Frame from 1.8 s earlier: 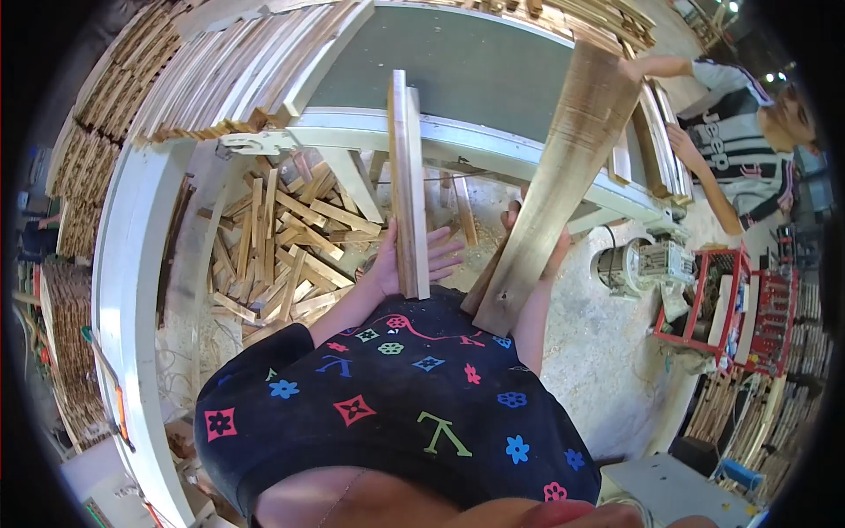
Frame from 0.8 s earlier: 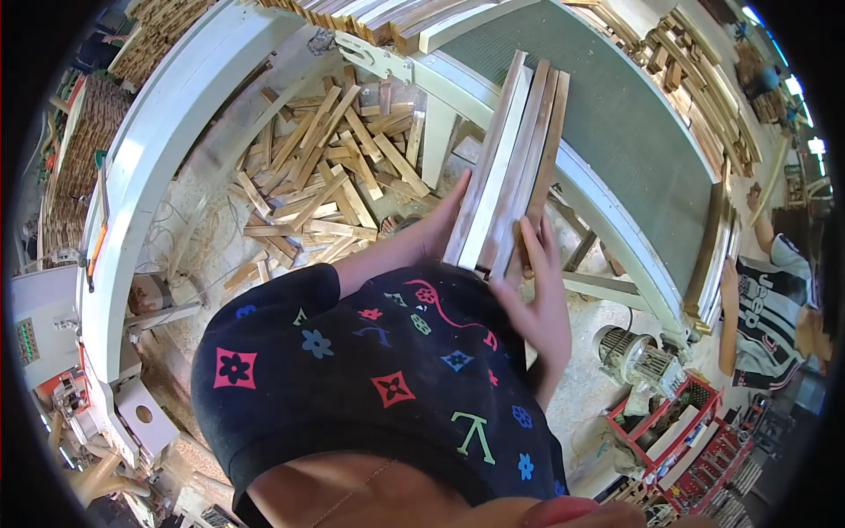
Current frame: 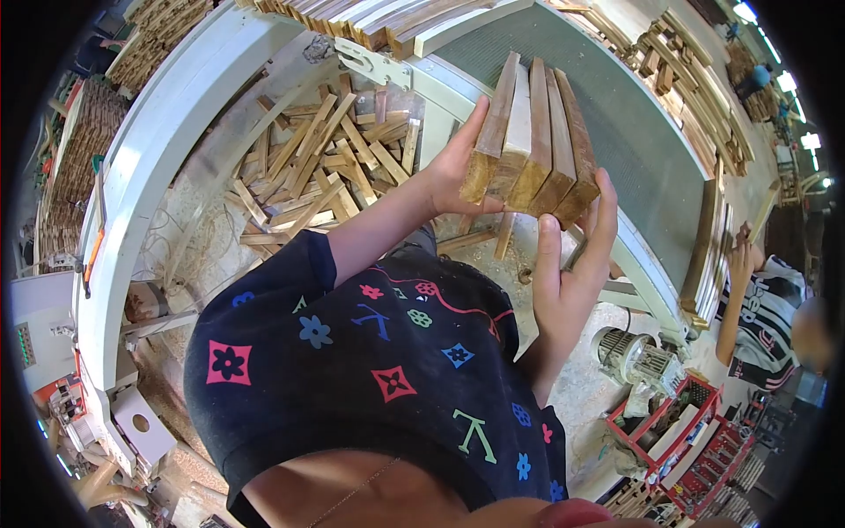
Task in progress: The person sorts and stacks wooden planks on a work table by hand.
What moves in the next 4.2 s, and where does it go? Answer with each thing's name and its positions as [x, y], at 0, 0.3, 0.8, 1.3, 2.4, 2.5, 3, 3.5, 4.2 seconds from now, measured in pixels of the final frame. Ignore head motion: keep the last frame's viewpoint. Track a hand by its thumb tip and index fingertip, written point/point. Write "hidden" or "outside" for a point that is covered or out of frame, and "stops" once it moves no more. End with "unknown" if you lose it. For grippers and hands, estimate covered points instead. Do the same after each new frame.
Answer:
bundle of brown and white wooden planks: [531, 139] [524, 145] [494, 172] [499, 183] [504, 169] [501, 171] [492, 186] [498, 190] [493, 199]
left hand: [499, 126]/[535, 126] [477, 111]/[543, 139] [456, 181]/[497, 199] [456, 193]/[506, 232] [461, 163]/[520, 191] [460, 163]/[512, 181] [452, 193]/[492, 210] [455, 202]/[498, 225] [443, 208]/[490, 234]
right hand: [554, 221]/[599, 175] [518, 234]/[541, 187] [484, 252]/[520, 204] [632, 179]/[620, 166] [491, 277]/[496, 254] [480, 301]/[483, 288] [574, 227]/[590, 215] [544, 190]/[550, 186] [459, 233]/[461, 199]

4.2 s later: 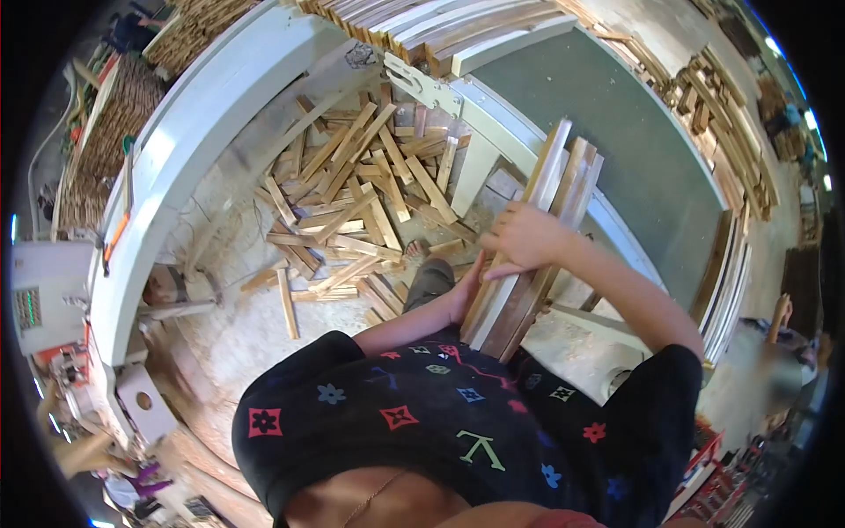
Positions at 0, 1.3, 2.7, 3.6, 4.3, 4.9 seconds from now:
bundle of brown and white wooden planks: [531, 244] [513, 46] stops
bundle of tan wooden planks: [714, 280] hidden [725, 278] [665, 269] [576, 249] [585, 256]
left hand: [482, 247]/[523, 275] [355, 256]/[367, 269] [390, 256]/[388, 274] [529, 272]/[530, 294] [529, 234]/[549, 267] [522, 243]/[545, 275]
right hand: [497, 278]/[502, 243] [565, 62]/[584, 62] [702, 286]/[726, 304] [623, 297]/[669, 294] [587, 259]/[599, 249] [599, 262]/[610, 252]

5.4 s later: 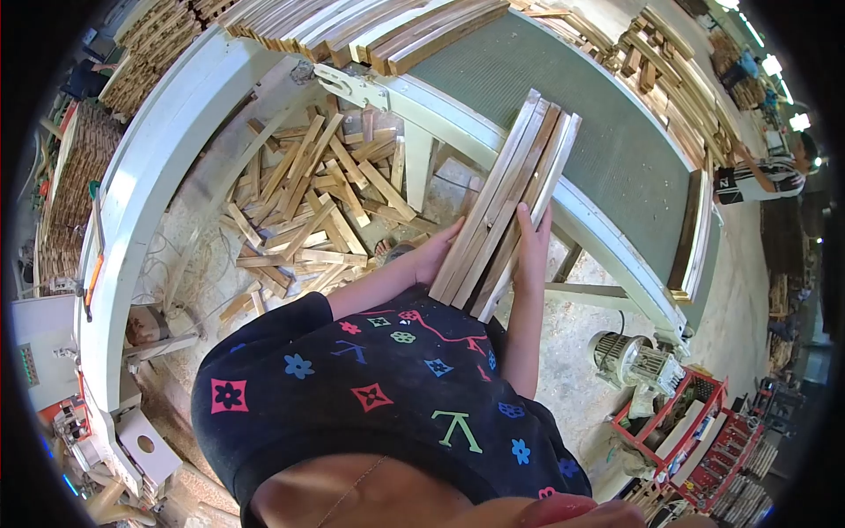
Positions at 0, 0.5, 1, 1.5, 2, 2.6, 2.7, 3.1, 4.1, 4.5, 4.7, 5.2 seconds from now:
bundle of tan wooden planks: [507, 206] [512, 226] [500, 210] [507, 218] [502, 217] [500, 215] [504, 213] [508, 212] [442, 44] [437, 33] stops
bundle of pale wooden planks: [691, 232] [691, 232] [691, 232] [691, 232] [691, 232] [691, 232] [691, 232] [691, 232] [691, 232] [691, 232] [684, 218] [628, 210]
left hand: [463, 216]/[490, 239] [459, 228]/[488, 254] [464, 231]/[494, 280] [464, 228]/[491, 253] [458, 236]/[488, 261] [451, 228]/[493, 256] [463, 241]/[496, 269] [463, 234]/[493, 259] [348, 192]/[380, 205] [310, 281]/[317, 297] [312, 271]/[319, 286] [444, 237]/[450, 253]
right hand: [523, 205]/[541, 193] [541, 234]/[550, 226] [575, 274]/[582, 231] [548, 230]/[560, 215] [523, 217]/[537, 203] [440, 229]/[460, 186] [471, 180]/[518, 169] [543, 176]/[542, 193] [467, 4]/[492, 10] [653, 175]/[670, 186] [670, 241]/[692, 259] [607, 264]/[647, 268]

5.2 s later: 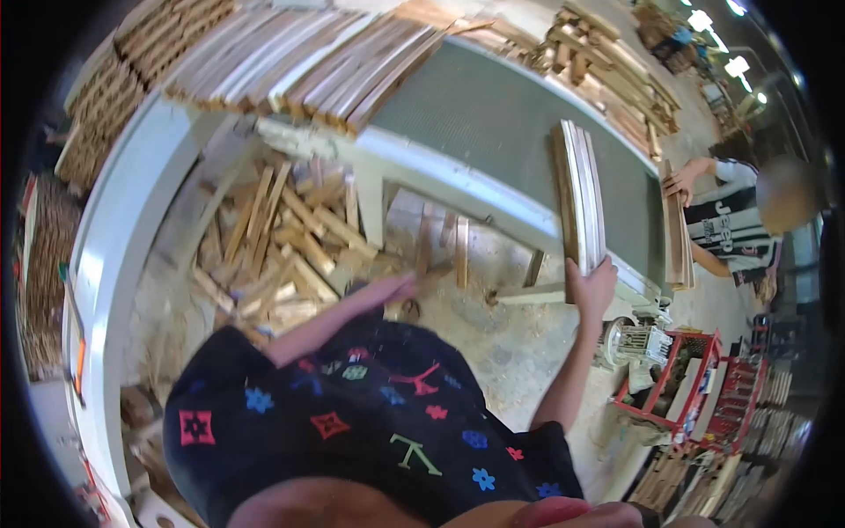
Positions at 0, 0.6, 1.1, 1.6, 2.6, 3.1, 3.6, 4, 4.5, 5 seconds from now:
bundle of pale wooden planks: [581, 205] [464, 215] [461, 232] [451, 232] [451, 227] [450, 224] [402, 111] [380, 81] stops
bundle of cream and pinkish wooden planks: hidden [649, 227] [649, 227] [649, 227] [649, 227] [649, 227] [649, 227] [649, 227] [647, 216] [574, 212]
left hand: [411, 273]/[419, 285] [437, 242]/[475, 265] [423, 260]/[449, 272] [421, 269]/[448, 279] [420, 266]/[456, 283] [419, 263]/[452, 281] [336, 216]/[383, 210] [313, 344]/[323, 352] [361, 169]/[325, 167] [385, 167]/[344, 158]
right hand: [571, 263]/[609, 256] [483, 250]/[494, 237] [462, 255]/[483, 237] [456, 268]/[472, 245] [460, 255]/[472, 237] [452, 251]/[487, 225] [386, 79]/[434, 63] [514, 159]/[519, 146] [637, 244]/[659, 252] [569, 274]/[600, 267]

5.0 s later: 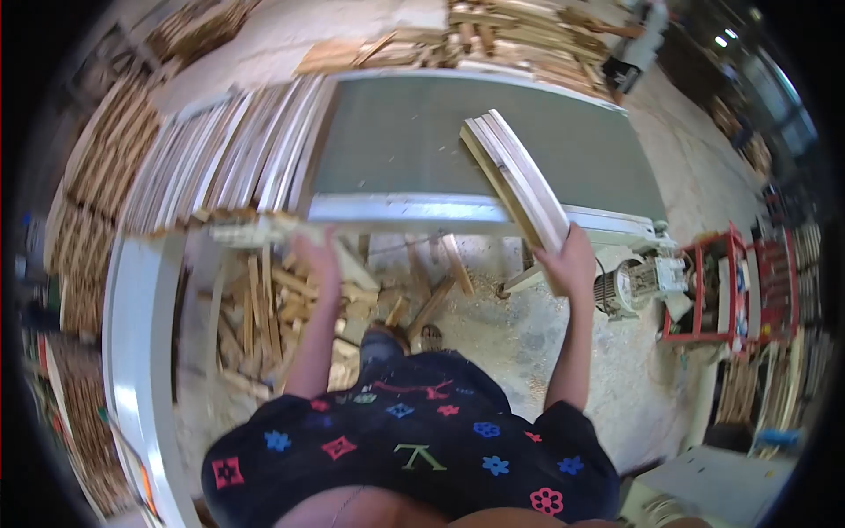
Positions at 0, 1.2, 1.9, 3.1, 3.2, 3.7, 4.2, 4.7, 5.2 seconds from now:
bundle of cream and pinkish wooden planks: [520, 187] [399, 268] [407, 267] [358, 285] [306, 252] [388, 269] [398, 272] [348, 257] [349, 256]
left hand: [328, 228]/[292, 234] [386, 320]/[420, 316] [383, 317]/[416, 315] [310, 320]/[348, 299] [294, 305]/[335, 268] [361, 275]/[407, 262] [375, 294]/[416, 288] [314, 274]/[366, 258] [315, 274]/[373, 260]
right hand: [537, 252]/[568, 230] [418, 290]/[424, 277] [425, 277]/[431, 258] [362, 232]/[335, 218] [356, 243]/[340, 198] [404, 263]/[404, 253] [408, 262]/[413, 246] [399, 282]/[388, 247] [412, 273]/[397, 241]

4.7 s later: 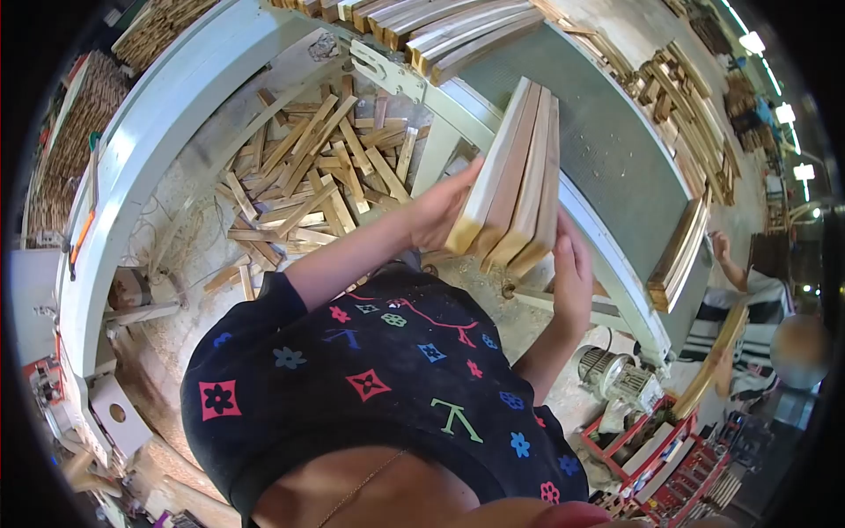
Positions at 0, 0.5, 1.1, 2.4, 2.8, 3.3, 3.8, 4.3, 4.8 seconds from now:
bundle of cream and pinkish wooden planks: [515, 172] [517, 171] [491, 188] [499, 194] [485, 191] [501, 84] [491, 39] stops
left hand: [476, 156]/[517, 184] [480, 158]/[521, 191] [449, 212]/[486, 244] [452, 209]/[488, 235] [450, 207]/[486, 234] [430, 134]/[475, 166] [330, 243]/[334, 245] [373, 228]/[369, 240] [367, 243]/[364, 259]
right hand: [562, 234]/[554, 196] [571, 236]/[563, 198] [504, 193]/[518, 181] [520, 222]/[515, 219] [507, 198]/[521, 188] [483, 74]/[539, 73] [625, 127]/[632, 128] [665, 240]/[685, 250] [666, 238]/[683, 250]

